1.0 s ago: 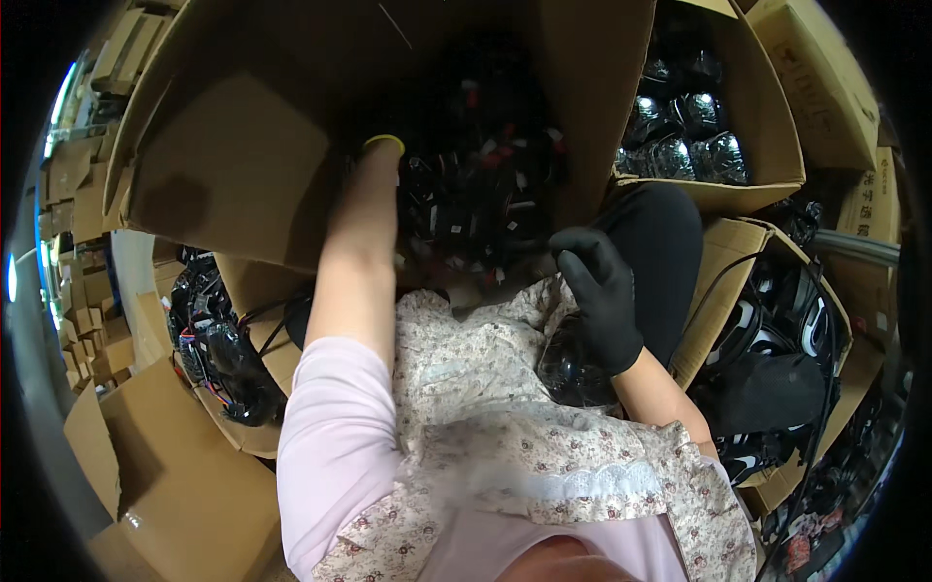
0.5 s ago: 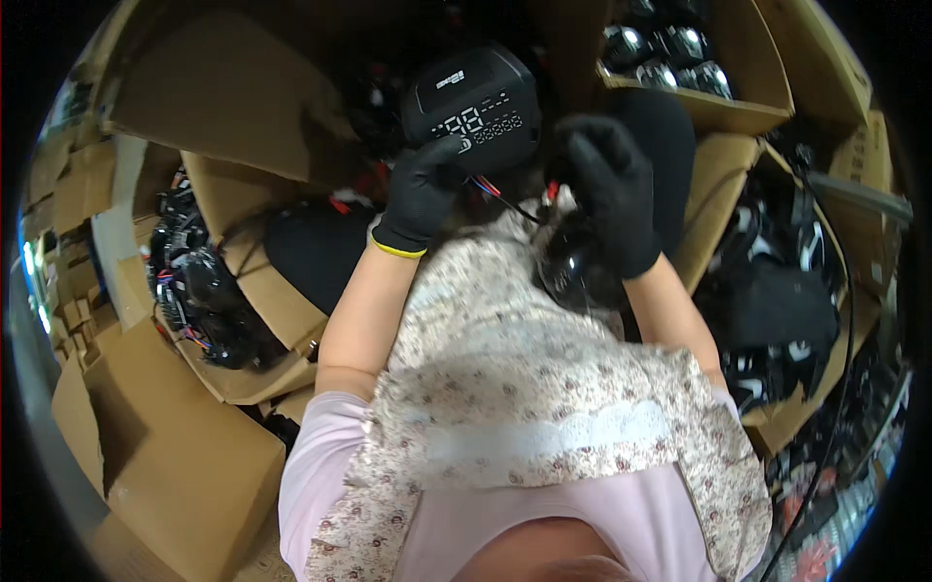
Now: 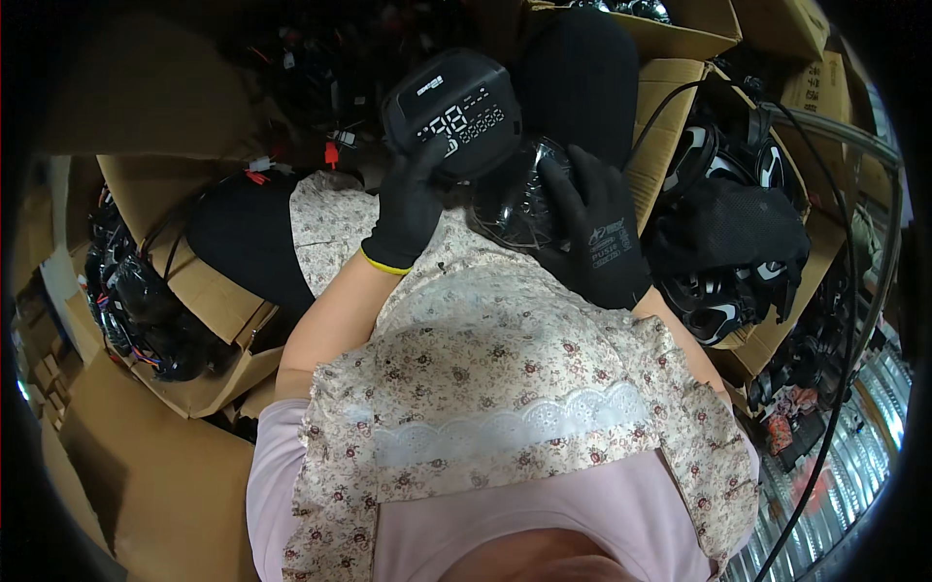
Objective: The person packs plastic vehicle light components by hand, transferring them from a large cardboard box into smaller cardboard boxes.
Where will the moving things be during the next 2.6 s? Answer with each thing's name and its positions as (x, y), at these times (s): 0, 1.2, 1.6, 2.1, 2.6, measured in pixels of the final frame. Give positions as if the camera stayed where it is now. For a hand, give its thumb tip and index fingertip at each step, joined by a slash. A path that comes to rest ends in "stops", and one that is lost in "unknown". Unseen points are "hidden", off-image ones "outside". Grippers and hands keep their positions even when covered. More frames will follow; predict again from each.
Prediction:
black digital dashboard unit with wires: (453, 115) (482, 117) (463, 108) (464, 113) (472, 122)
clear plastic cover: (521, 196) (496, 137) (463, 119) (465, 118) (473, 122)
left hand: (441, 140)/(450, 111) (441, 127)/(447, 86) (411, 136)/(424, 90) (439, 159)/(433, 115) (458, 133)/(442, 85)
right hand: (549, 238)/(551, 159) (573, 130)/(553, 109) (537, 118)/(527, 108) (519, 119)/(542, 73) (505, 119)/(495, 98)

